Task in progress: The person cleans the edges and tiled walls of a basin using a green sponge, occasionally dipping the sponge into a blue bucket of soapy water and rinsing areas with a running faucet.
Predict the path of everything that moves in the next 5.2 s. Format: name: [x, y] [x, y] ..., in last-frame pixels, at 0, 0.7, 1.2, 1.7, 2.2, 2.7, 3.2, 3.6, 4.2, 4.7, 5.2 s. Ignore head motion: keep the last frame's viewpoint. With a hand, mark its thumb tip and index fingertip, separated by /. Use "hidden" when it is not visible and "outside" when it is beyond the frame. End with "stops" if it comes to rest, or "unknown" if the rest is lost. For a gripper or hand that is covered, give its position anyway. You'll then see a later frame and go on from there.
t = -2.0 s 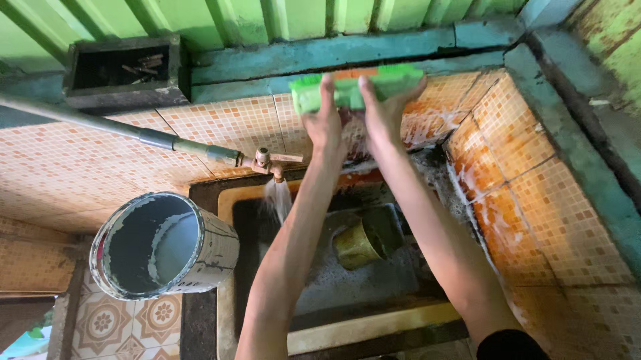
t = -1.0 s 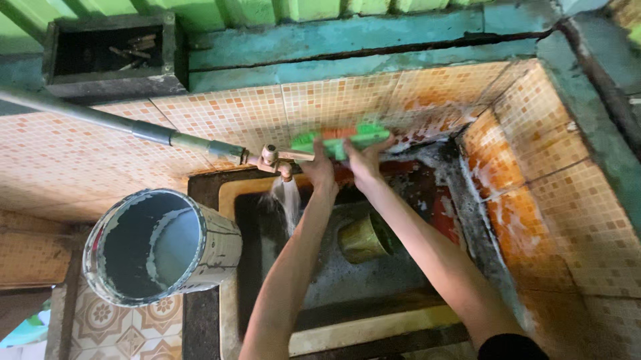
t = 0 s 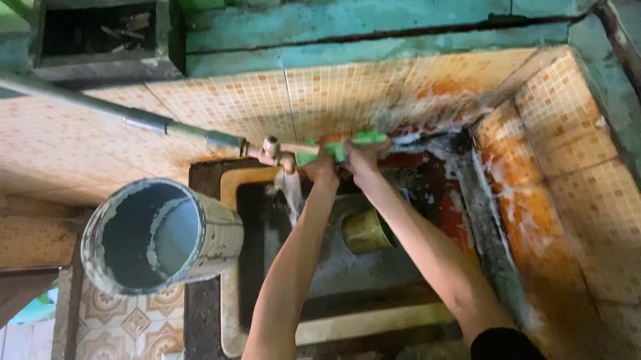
green and orange scrub brush: [340, 149] [355, 144] [345, 150] [347, 148] [369, 142] [407, 139] [334, 156] [394, 142] [327, 279] [192, 253] [135, 258]
white paint bucket with blue interior: [158, 237] [158, 237] [158, 237] [158, 237] [158, 237] [158, 237] [158, 237] [158, 237] [158, 237] [117, 277] [64, 311]
left hand: [320, 140]/[324, 147] [334, 134]/[336, 140] [323, 154]/[306, 149] [321, 155]/[309, 152] [338, 146]/[325, 151] [373, 148]/[358, 144] [324, 184]/[321, 178] [324, 237]/[322, 231] [126, 285]/[145, 272] [138, 301]/[64, 285] [114, 339]/[41, 333]
right hand: [346, 142]/[386, 138] [363, 135]/[401, 136] [362, 146]/[376, 135] [348, 156]/[349, 151] [368, 147]/[371, 155] [401, 142]/[411, 131] [332, 156]/[339, 148] [396, 145]/[407, 137] [326, 262]/[322, 249] [189, 259]/[177, 241] [141, 268]/[148, 257]

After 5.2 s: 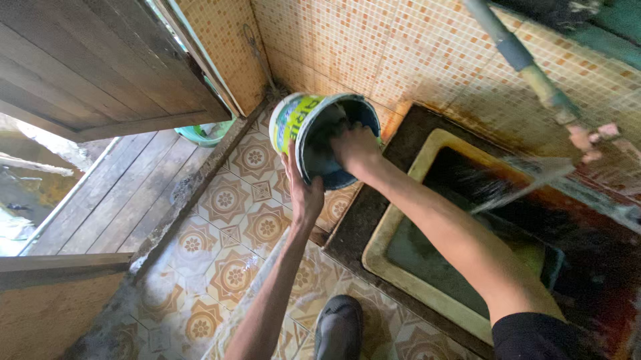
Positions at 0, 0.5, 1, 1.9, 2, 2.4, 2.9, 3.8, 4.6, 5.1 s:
green and orange scrub brush: [339, 140] [332, 181] [367, 163] [417, 161] [434, 135] [434, 148] [471, 223] [535, 173] [472, 139] [462, 132]
white paint bucket with blue interior: [325, 139] [318, 153] [318, 171] stops
left hand: [314, 182]/[292, 142] [309, 192]/[287, 162] [312, 192]/[299, 178] [361, 175]/[357, 166] [370, 177]/[368, 167] [369, 177]/[367, 166] [382, 176]/[381, 159] [427, 158]/[428, 138] stops
right hand: [340, 150]/[343, 146] [320, 175]/[315, 165] [380, 163]/[369, 155] [414, 165]/[404, 145] [425, 146]/[416, 128] [427, 160]/[418, 142] [468, 229]/[451, 212] [530, 174]/[518, 165] [476, 149]/[465, 133] [469, 143]/[455, 131]

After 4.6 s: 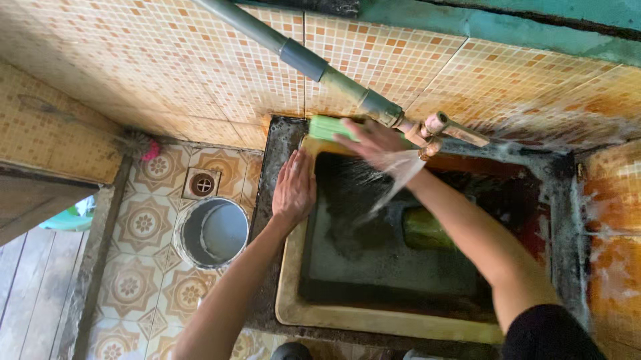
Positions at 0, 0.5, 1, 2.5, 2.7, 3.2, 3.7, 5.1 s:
green and orange scrub brush: [356, 133] [341, 132] [392, 139] [465, 106] [504, 38] [511, 98] [423, 105] [422, 80]
left hand: [313, 177]/[307, 155] [313, 178]/[307, 156] [314, 179]/[308, 155] [305, 177]/[299, 154] [308, 178]/[301, 154] [324, 157]/[315, 130] [375, 98]/[383, 101] [365, 82]/[364, 70]
right hand: [364, 141]/[345, 130] [353, 139]/[332, 136] [372, 149]/[363, 128] [450, 109]/[440, 96] [486, 64]/[479, 47] [490, 108]/[475, 99] [421, 129]/[412, 109] [479, 78]/[457, 80]

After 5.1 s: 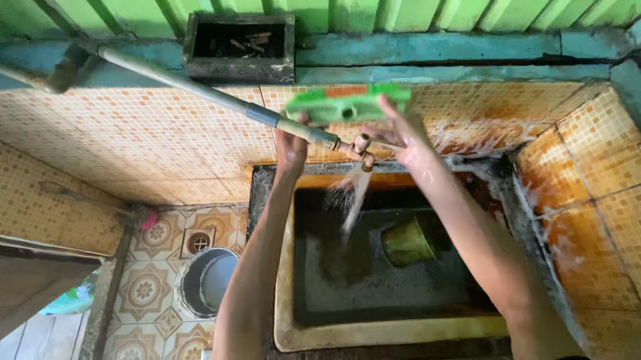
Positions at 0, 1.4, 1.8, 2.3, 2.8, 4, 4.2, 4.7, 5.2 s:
green and orange scrub brush: [348, 104] [341, 122] [348, 127] [369, 116] [377, 120] [317, 128] [316, 134] [309, 129] [296, 116]
left hand: [305, 115]/[306, 107] [296, 135]/[296, 137] [304, 142]/[303, 141] [321, 135]/[323, 138] [330, 141]/[331, 134] [296, 129]/[289, 128] [301, 127]/[300, 130] [285, 127]/[281, 131] [267, 123]/[264, 117]
right hand: [382, 93]/[375, 98] [369, 130]/[365, 134] [372, 120]/[367, 134] [397, 107]/[396, 109] [409, 109]/[412, 106] [358, 130]/[349, 140] [358, 148]/[358, 154] [317, 197]/[325, 206] [313, 120]/[313, 120]

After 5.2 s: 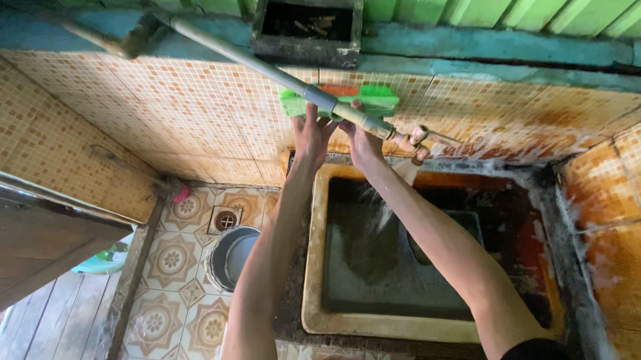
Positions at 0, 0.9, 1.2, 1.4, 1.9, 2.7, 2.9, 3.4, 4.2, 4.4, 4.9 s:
green and orange scrub brush: [339, 103] [332, 119] [332, 105] [327, 106] [316, 119] [313, 121] [315, 140] [271, 197] [251, 273] [250, 267] [234, 257]
white paint bucket with blue interior: [236, 260] [236, 260] [236, 260] [236, 260] [236, 260] [236, 260] [236, 260] [236, 260] [219, 272] [195, 287] [175, 295]
left hand: [310, 107]/[306, 101] [313, 126]/[301, 122] [306, 108]/[298, 103] [303, 99]/[289, 100] [285, 114]/[286, 114] [284, 115]/[286, 113] [287, 132]/[293, 133] [240, 225]/[224, 232] [236, 288]/[211, 274] [221, 299]/[188, 283] [216, 312]/[179, 294]
right hand: [355, 110]/[354, 109] [349, 135]/[354, 121] [353, 114]/[349, 109] [352, 114]/[348, 108] [337, 121]/[336, 122] [334, 118]/[333, 121] [326, 131]/[330, 134] [275, 198]/[280, 185] [268, 265]/[240, 277] [265, 270]/[235, 272] [244, 270]/[235, 254]

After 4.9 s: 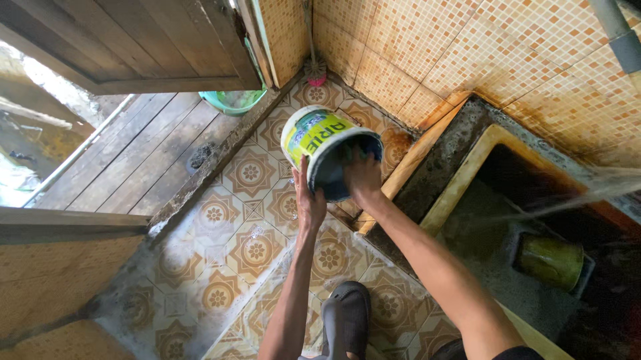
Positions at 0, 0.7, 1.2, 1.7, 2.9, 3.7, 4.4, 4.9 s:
green and orange scrub brush: [346, 160] [358, 156] [356, 167] [441, 159] [461, 102] [493, 93] [486, 118] [476, 122]
white paint bucket with blue interior: [333, 152] [344, 140] [344, 149] [342, 159] [347, 152] stops
left hand: [317, 193]/[304, 157] [324, 188]/[312, 154] [323, 179]/[305, 152] [329, 175]/[312, 160] [445, 156]/[439, 137] [445, 159]/[444, 138] [441, 145]/[427, 126] [474, 111]/[459, 110]
right hand: [348, 176]/[348, 159] [349, 169]/[355, 158] [377, 169]/[358, 152] [455, 172]/[450, 144] [463, 116]/[462, 97] [487, 95]/[497, 78] [483, 133]/[465, 114] [492, 134]/[475, 136]

